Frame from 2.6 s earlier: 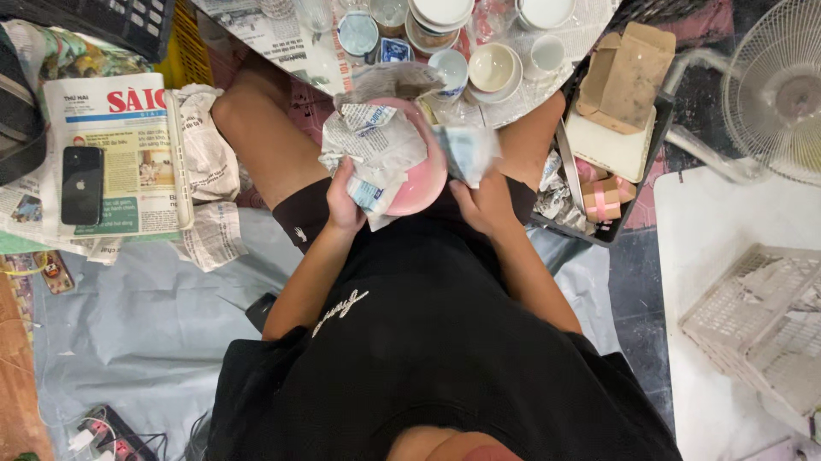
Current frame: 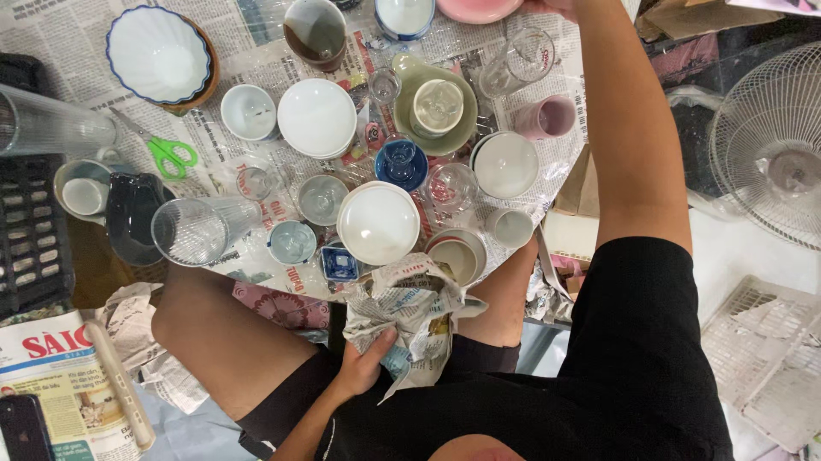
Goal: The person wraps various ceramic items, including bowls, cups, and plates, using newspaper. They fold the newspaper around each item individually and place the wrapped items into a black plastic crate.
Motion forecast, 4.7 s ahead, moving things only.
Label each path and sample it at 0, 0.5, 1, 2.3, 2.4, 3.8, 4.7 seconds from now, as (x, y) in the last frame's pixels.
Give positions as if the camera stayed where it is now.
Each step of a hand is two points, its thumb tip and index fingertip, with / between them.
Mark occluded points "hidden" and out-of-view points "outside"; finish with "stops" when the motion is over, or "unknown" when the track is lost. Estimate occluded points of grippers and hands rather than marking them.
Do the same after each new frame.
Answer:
large crumpled newspaper sheet: (408, 318) (396, 317) (375, 388) (346, 458) outside (340, 366) (342, 402)
left hand: (390, 333)/(398, 315) (387, 340)/(389, 324) (352, 398)/(349, 372) outside outside (271, 409)/(272, 364) (253, 412)/(245, 402)

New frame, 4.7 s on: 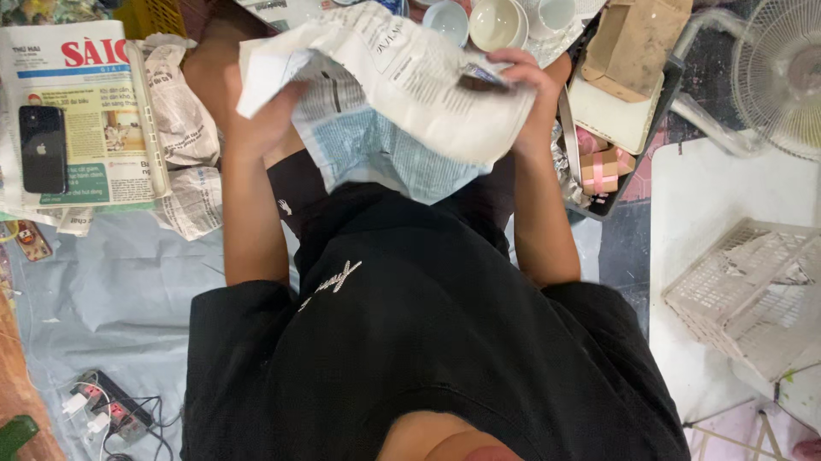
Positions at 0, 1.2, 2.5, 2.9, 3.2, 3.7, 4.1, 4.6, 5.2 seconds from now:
large crumpled newspaper sheet: (389, 102) (459, 148) (425, 123) (424, 106) (442, 113) (448, 124) (435, 74) (431, 110) (412, 88)
left hand: (309, 84)/(306, 64) (385, 111)/(394, 106) (389, 89)/(394, 65) (398, 128)/(384, 101) (390, 122)/(392, 100) (392, 139)/(396, 102) (381, 102)/(387, 67) (397, 141)/(409, 104) (386, 106)/(382, 90)
right hand: (485, 97)/(494, 82) (527, 101)/(519, 107) (462, 133)/(529, 25) (507, 96)/(511, 61) (521, 106)/(526, 89) (522, 107)/(586, 25) (433, 201)/(481, 103) (466, 125)/(471, 96) (455, 145)/(478, 82)

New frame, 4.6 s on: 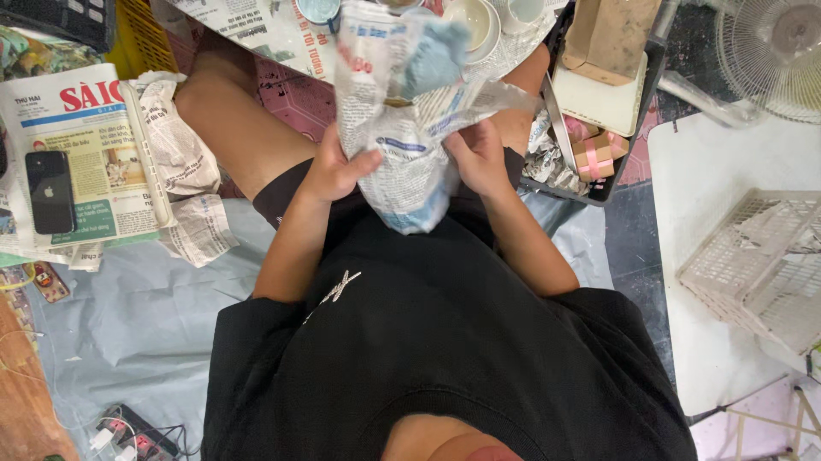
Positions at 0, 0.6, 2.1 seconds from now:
large crumpled newspaper sheet: (410, 122) (390, 103) (380, 142)
left hand: (378, 154)/(387, 118) (366, 123)/(361, 108) (342, 125)/(316, 95)
right hand: (447, 132)/(449, 104) (437, 153)/(454, 90) (420, 127)/(419, 107)

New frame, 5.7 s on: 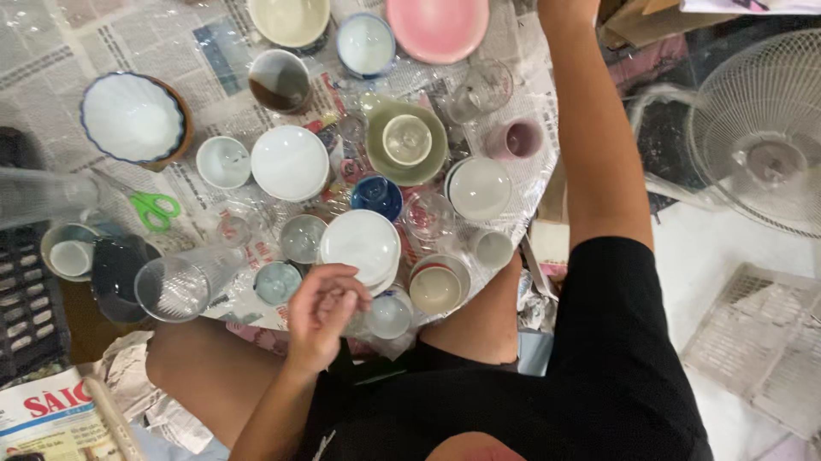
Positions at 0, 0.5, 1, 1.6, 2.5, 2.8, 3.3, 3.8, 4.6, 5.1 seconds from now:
small newspaper piece with red lettering: hidden hidden (496, 210) (363, 434) (364, 424) (371, 426) (382, 404) (402, 413) (397, 416) (361, 441)
small clear glass: hidden hidden hidden hidden hidden (359, 414) (354, 427) (299, 383) (212, 318) hidden
left hand: (352, 296)/(353, 272) (373, 308)/(373, 290) (315, 401)/(321, 361) (369, 448)/(353, 421) (333, 409)/(350, 381) (361, 412)/(362, 383) (335, 405)/(345, 376) (282, 368)/(294, 365) (229, 306)/(191, 311) (360, 448)/(348, 419)

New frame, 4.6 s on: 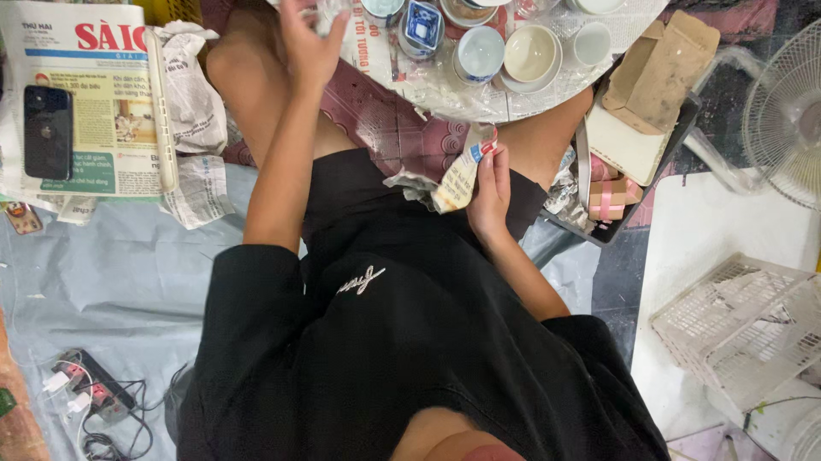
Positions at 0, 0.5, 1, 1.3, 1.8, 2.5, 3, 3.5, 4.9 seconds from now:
small newspaper piece with red lettering: (452, 177) (430, 154) (396, 143) (372, 151) (399, 170) (409, 162) (413, 183) (418, 166) (423, 185)
left hand: (341, 11)/outside (418, 176)/(420, 139) (393, 133)/(395, 112) (379, 122)/(390, 95) (393, 134)/(393, 116) (382, 144)/(387, 123) (372, 154)/(374, 155) (382, 158)/(384, 127) (382, 208)/(397, 195)
right hand: (487, 158)/(480, 153) (466, 177)/(457, 123) (438, 165)/(436, 158) (426, 171)/(425, 166) (436, 155)/(437, 131) (446, 142)/(448, 128) (465, 171)/(462, 161) (460, 181)/(465, 153) (452, 179)/(450, 163)

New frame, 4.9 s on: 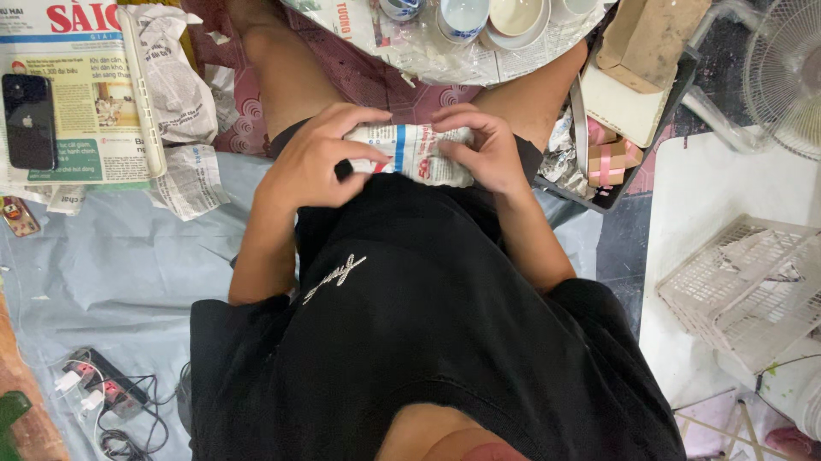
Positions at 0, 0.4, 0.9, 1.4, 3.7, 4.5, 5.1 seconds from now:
left hand: (368, 177)/(383, 161) (399, 148)/(398, 137) (392, 147)/(401, 136) (369, 163)/(381, 122) outside (588, 19)/outside outside
right hand: (441, 147)/(438, 129) (428, 158)/(419, 118) (445, 148)/(420, 107) (410, 141)/(408, 104) (339, 112)/(324, 64) outside outside

